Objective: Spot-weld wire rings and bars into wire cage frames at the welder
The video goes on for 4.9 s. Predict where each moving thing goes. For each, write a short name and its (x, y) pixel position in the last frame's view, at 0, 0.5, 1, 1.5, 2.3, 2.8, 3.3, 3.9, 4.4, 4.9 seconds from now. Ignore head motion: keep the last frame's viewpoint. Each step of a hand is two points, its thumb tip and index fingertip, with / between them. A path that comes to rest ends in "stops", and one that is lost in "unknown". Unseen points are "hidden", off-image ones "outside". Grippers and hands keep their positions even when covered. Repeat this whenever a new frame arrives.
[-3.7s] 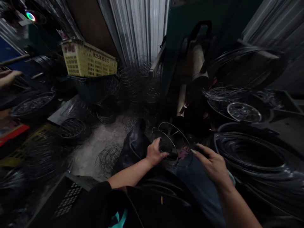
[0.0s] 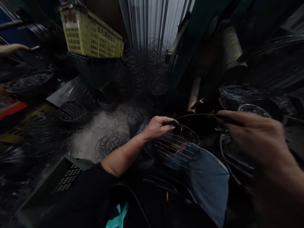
round wire cage frame: (177, 144) (176, 143) (178, 140) (197, 117) (197, 113) (198, 111) (198, 110) (193, 111) (193, 114) (192, 113)
thin wire ring: (199, 136) (186, 142) (190, 142) (200, 114) (199, 108) (201, 105) (201, 105) (195, 107) (196, 110) (195, 110)
left hand: (176, 129)/(180, 126) (169, 136)/(171, 115) (173, 135)/(182, 112) (181, 113)/(199, 95) (183, 109)/(191, 103) (185, 106)/(194, 99) (184, 106)/(193, 99) (187, 120)/(183, 117) (186, 115)/(184, 116) (182, 112)/(185, 116)
right hand: (219, 123)/(210, 116) (192, 128)/(189, 124) (193, 124)/(193, 124) (209, 115)/(209, 115) (209, 111)/(211, 113) (211, 107)/(213, 109) (211, 107)/(212, 108) (215, 116)/(217, 113) (216, 124)/(218, 122) (206, 113)/(208, 113)

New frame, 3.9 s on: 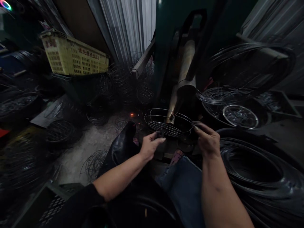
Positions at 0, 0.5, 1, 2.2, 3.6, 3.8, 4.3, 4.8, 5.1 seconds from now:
round wire cage frame: (170, 125) (171, 127) (170, 127) (175, 129) (170, 128) (171, 126) (173, 127) (175, 128) (176, 128)
thin wire ring: (172, 120) (174, 123) (172, 123) (179, 126) (174, 125) (174, 123) (177, 124) (180, 125) (181, 125)
left hand: (164, 136)/(161, 132) (165, 129)/(165, 129) (163, 125)/(167, 129) (173, 138)/(169, 124) unknown
right hand: (193, 128)/(195, 125) (193, 138)/(195, 135) (179, 128)/(181, 128) (193, 145)/(194, 144) (184, 136)/(182, 135) (181, 126)/(179, 128) (189, 132)/(190, 130) (191, 150)/(190, 148) (193, 149)/(191, 147)

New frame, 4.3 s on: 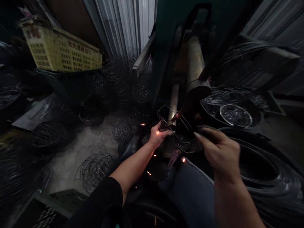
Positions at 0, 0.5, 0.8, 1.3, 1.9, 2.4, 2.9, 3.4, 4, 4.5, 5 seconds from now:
left hand: (175, 133)/(170, 123) (176, 133)/(171, 124) (175, 133)/(171, 127) (173, 128)/(171, 127) (169, 129)/(169, 131) (165, 125)/(169, 130) (165, 124)/(171, 132) (169, 142)/(170, 127) (174, 141)/(173, 128) (174, 142)/(171, 127) (173, 137)/(168, 121)
right hand: (196, 135)/(197, 133) (197, 153)/(195, 151) (200, 153)/(196, 150) (195, 140)/(193, 139) (192, 143)/(193, 138) (189, 133)/(187, 133) (188, 129)/(187, 129) (198, 151)/(198, 149) (195, 152)/(192, 151) (192, 149)/(192, 147) (185, 132)/(187, 133)

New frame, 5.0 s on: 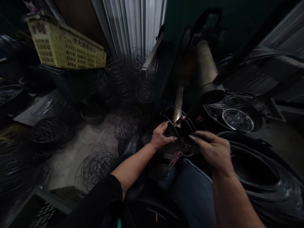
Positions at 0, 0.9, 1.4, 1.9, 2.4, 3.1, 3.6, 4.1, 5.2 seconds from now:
left hand: (177, 138)/(173, 123) (175, 136)/(171, 122) (174, 135)/(172, 122) (174, 133)/(171, 120) (174, 134)/(171, 121) (175, 134)/(173, 121) (176, 133)/(175, 124) (173, 133)/(172, 129) (172, 126)/(170, 129)
right hand: (191, 134)/(192, 135) (188, 134)/(191, 128) (187, 134)/(190, 126) (185, 132)/(186, 127) (184, 135)/(184, 129) (185, 135)/(185, 128) (184, 128)/(185, 121) (201, 147)/(200, 143) (190, 126)/(195, 123)

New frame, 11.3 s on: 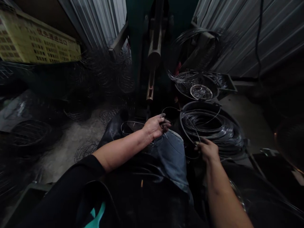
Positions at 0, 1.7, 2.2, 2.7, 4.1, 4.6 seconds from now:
round wire cage frame: (139, 134) (138, 135) (140, 132) (139, 124) (153, 102) (153, 103)
thin wire ring: (181, 132) (154, 115) (145, 134) (138, 119) (151, 92) (151, 92)
left hand: (164, 121)/(166, 115) (140, 115)/(144, 106) (130, 137)/(126, 114) (130, 123)/(124, 101) (140, 99)/(142, 98) (140, 98)/(142, 94)

